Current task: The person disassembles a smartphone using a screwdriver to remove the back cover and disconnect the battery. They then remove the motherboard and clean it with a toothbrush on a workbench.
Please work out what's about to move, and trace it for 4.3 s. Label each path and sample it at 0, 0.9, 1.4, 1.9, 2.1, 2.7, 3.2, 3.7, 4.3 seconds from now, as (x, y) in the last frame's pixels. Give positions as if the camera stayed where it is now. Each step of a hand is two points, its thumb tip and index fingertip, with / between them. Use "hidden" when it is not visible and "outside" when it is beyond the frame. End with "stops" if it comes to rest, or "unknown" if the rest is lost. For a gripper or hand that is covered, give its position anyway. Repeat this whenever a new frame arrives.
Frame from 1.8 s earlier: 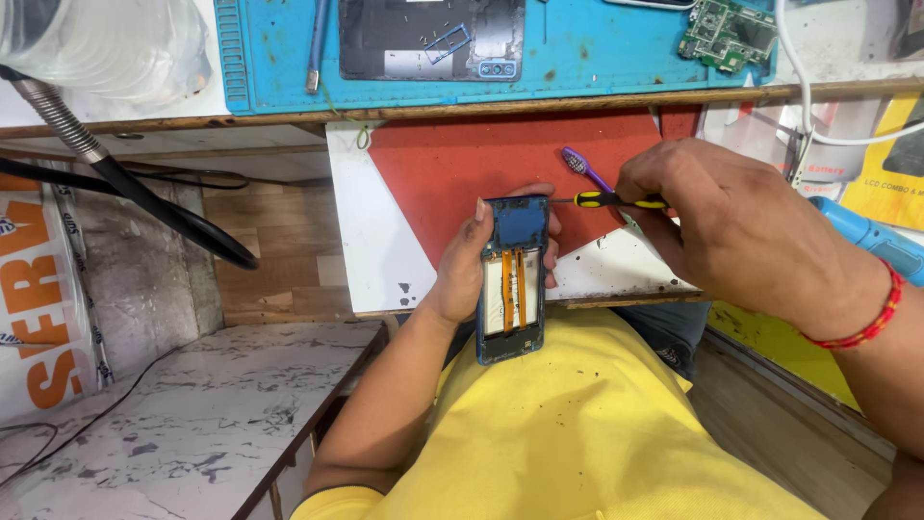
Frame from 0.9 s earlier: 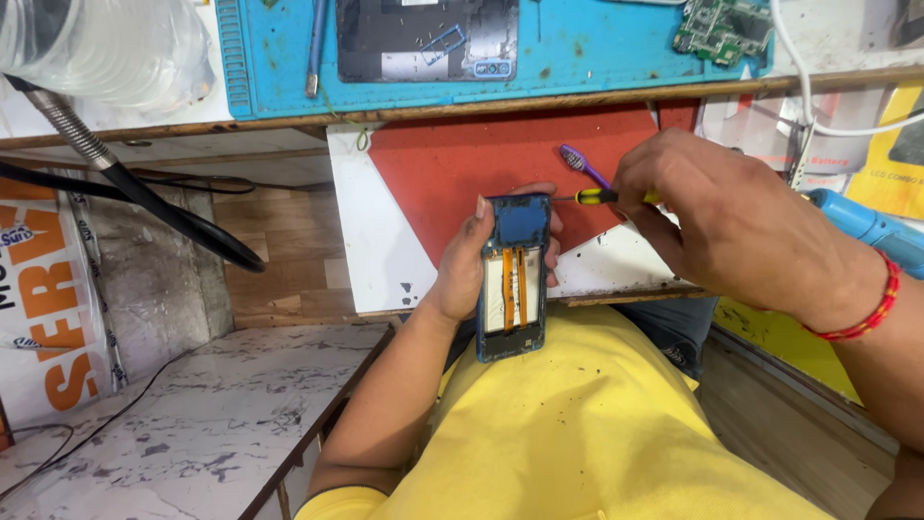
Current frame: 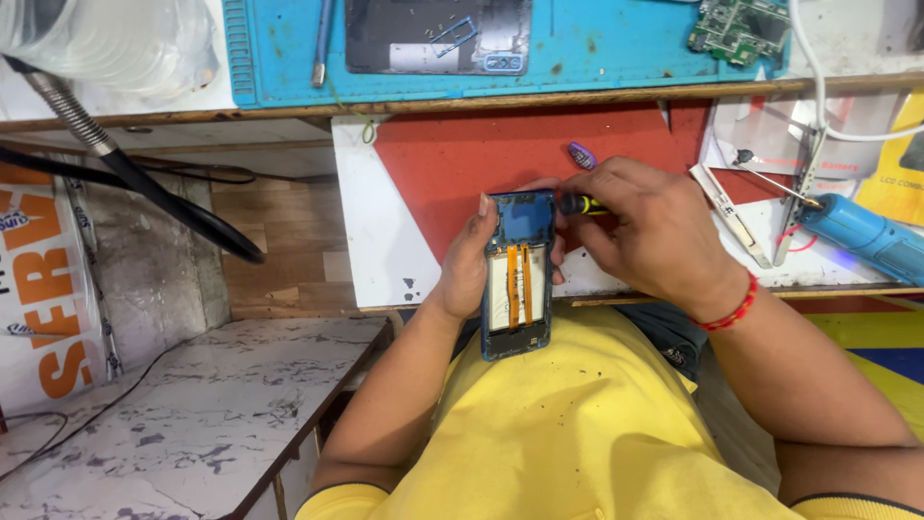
yellow and black screwdriver: (580, 204) (562, 192) (566, 185) (568, 201) (615, 157) outside outside outside (577, 148)
left hand: (476, 193)/(555, 182) (500, 203)/(562, 230) (507, 199)/(563, 225) (502, 191)/(563, 198) (495, 198)/(557, 198) (485, 175)/(559, 184) (484, 177)/(565, 185) (479, 179)/(567, 182) (455, 179)/(540, 158)
right hand: (577, 219)/(567, 185) (564, 213)/(579, 192) (568, 207)/(578, 191) (572, 219)/(577, 198) (606, 173)/(609, 158) (459, 3)/outside (477, 5)/outside outside (608, 178)/(608, 166)

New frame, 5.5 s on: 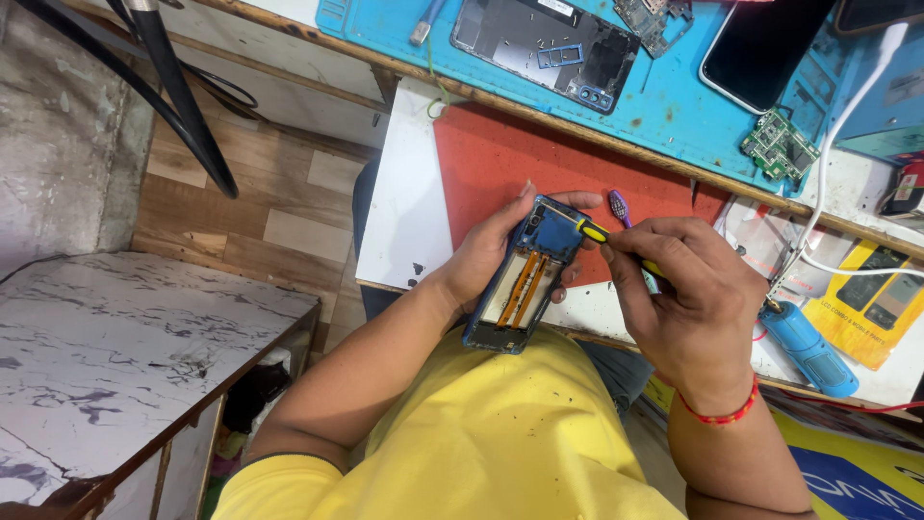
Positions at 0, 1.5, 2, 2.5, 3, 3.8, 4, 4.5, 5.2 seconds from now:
yellow and black screwdriver: (614, 243) (599, 225) (601, 227) (585, 224) (598, 224) (607, 221) (616, 229) (609, 223) (644, 240)
right hand: (612, 248)/(619, 234) (582, 233)/(622, 178) (581, 232)/(626, 213) (604, 225)/(603, 222) (589, 233)/(617, 217) (617, 227)/(672, 192) (604, 246)/(653, 219) (609, 250)/(640, 230) (589, 239)/(643, 215)

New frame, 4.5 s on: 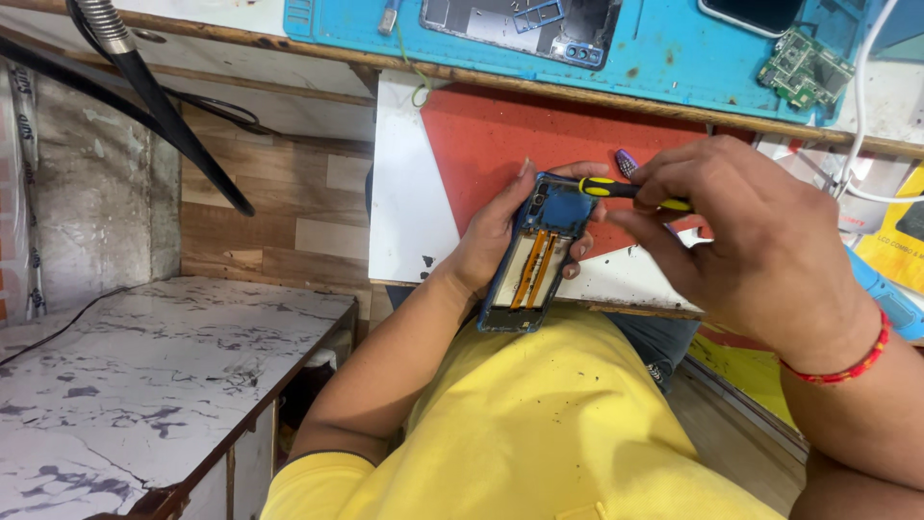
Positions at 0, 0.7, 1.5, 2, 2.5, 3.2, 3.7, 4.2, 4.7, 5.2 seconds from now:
opened smartphone: (534, 254) (543, 262) (560, 289) (555, 272) (561, 279) (554, 282) (543, 284) (542, 273) (519, 251) (507, 196)
yellow and black screwdriver: (624, 191) (662, 204) (598, 218) hidden hidden hidden (651, 29) (663, 95) (673, 149) (681, 195)
blue phone midframe: (534, 253) (543, 260) (560, 289) (555, 272) (561, 279) (554, 282) (543, 282) (542, 272) (519, 250) (507, 196)
left hand: (524, 158)/(600, 167) (529, 171)/(603, 176) (549, 209)/(605, 218) (547, 185)/(613, 225) (552, 189)/(616, 232) (549, 178)/(613, 187) (527, 183)/(604, 194) (529, 172)/(606, 182) (462, 161)/(542, 142) (494, 177)/(484, 99)
right hand: (627, 219)/(657, 195) (609, 208)/(664, 175) (572, 238)/(607, 202) (580, 223)/(616, 194) (576, 224)/(616, 197) (569, 221)/(612, 204) (591, 34)/outside outside (669, 117)/(669, 109) (548, 274)/(549, 232)

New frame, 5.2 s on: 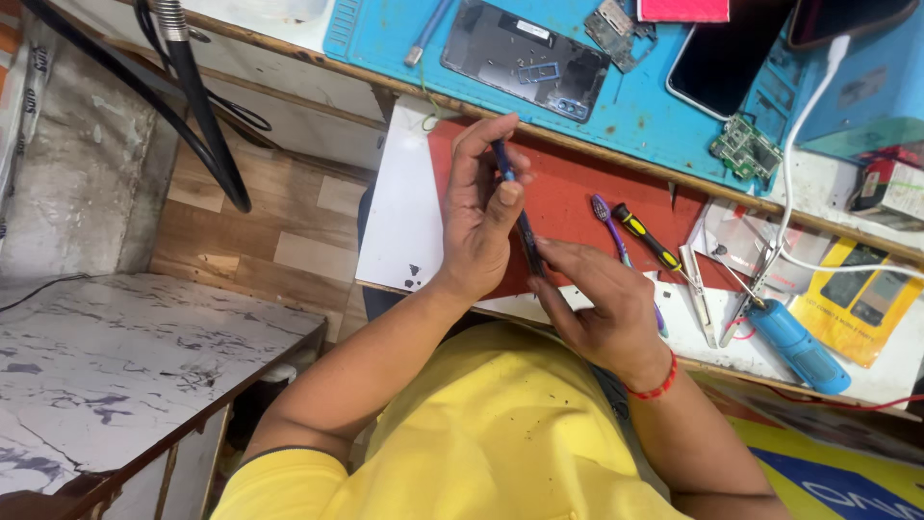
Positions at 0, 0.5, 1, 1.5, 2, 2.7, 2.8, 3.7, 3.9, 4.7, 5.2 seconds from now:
opened smartphone: (518, 209) (536, 190) (574, 208) (588, 220) (578, 231) (556, 224) (552, 222) (562, 256) (570, 260) (567, 276) (550, 302)
blue phone midframe: (518, 209) (547, 183) (590, 186) (611, 197) (606, 218) (582, 229) (579, 226) (642, 238) (653, 239) (688, 227) (701, 221)
left hand: (515, 187)/(511, 128) (562, 240)/(495, 102) (598, 257)/(550, 122) (592, 269)/(574, 134) (578, 282)/(580, 149) (545, 297)/(552, 165) (541, 294)/(545, 162) (567, 236)/(559, 168) (561, 225)/(574, 192) (545, 228)/(590, 232) (535, 268)/(586, 260)
right hand: (541, 284)/(548, 246) (566, 255)/(570, 224) (632, 222)/(620, 191) (642, 231)/(636, 206) (617, 276)/(602, 209) (563, 290)/(574, 190) (562, 286)/(572, 184) (584, 191)/(571, 157) (573, 176)/(577, 177) (572, 172)/(592, 202) (591, 186)/(616, 230)

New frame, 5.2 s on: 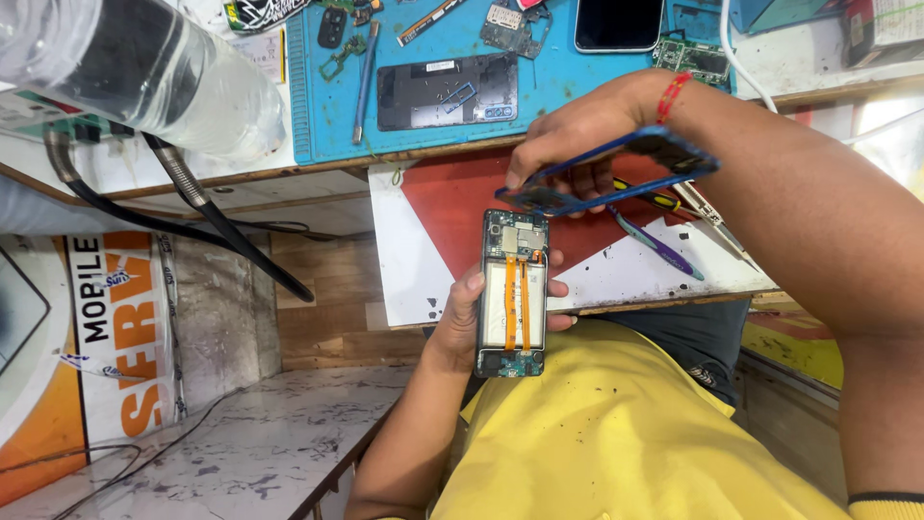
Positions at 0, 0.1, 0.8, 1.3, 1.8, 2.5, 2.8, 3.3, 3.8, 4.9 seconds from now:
opened smartphone: (513, 295) (510, 297) (483, 253) (487, 253) (497, 249) (494, 244) (495, 243) (499, 249) (505, 249) (513, 244)
blue phone midframe: (609, 170) (615, 165) (553, 145) (507, 130) stops
left hand: (475, 272)/(543, 243) (472, 275)/(541, 244) (438, 230)/(492, 197) (447, 236)/(489, 204) (458, 235)/(504, 220) (456, 231)/(501, 221) (458, 227)/(506, 220) (460, 233)/(508, 217) (475, 236)/(514, 219) (506, 248)/(523, 220)

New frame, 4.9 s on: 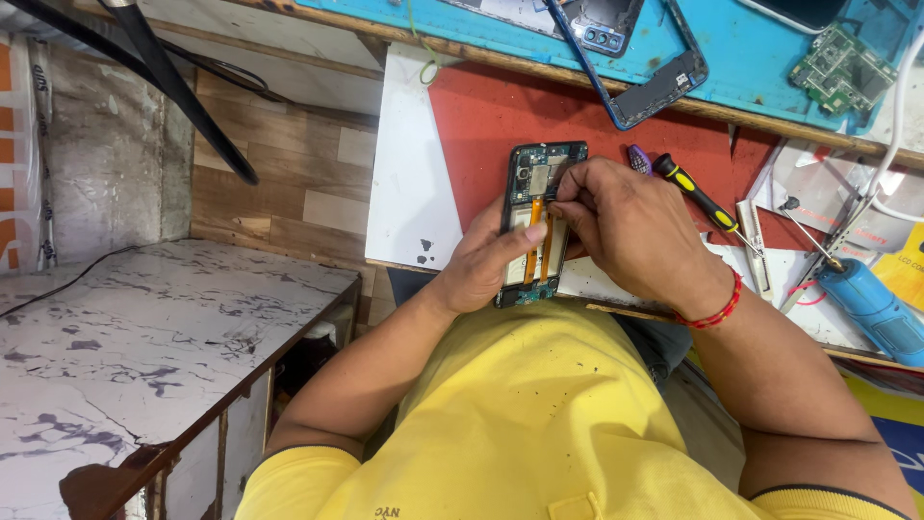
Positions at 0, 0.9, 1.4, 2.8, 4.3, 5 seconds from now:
opened smartphone: (539, 224) (538, 228) (511, 248) hidden hidden hidden
purple toothbrush: (640, 160) (640, 160) (640, 160) (640, 160) (640, 160) (653, 244)
left hand: (533, 229)/(556, 198) (540, 254)/(557, 205) (508, 235)/(517, 189) (540, 221)/(555, 206) (565, 201)/(555, 187) (670, 189)/(686, 169)
right hand: (559, 210)/(572, 194) (549, 216)/(558, 201) (551, 296)/(607, 201) outside unknown

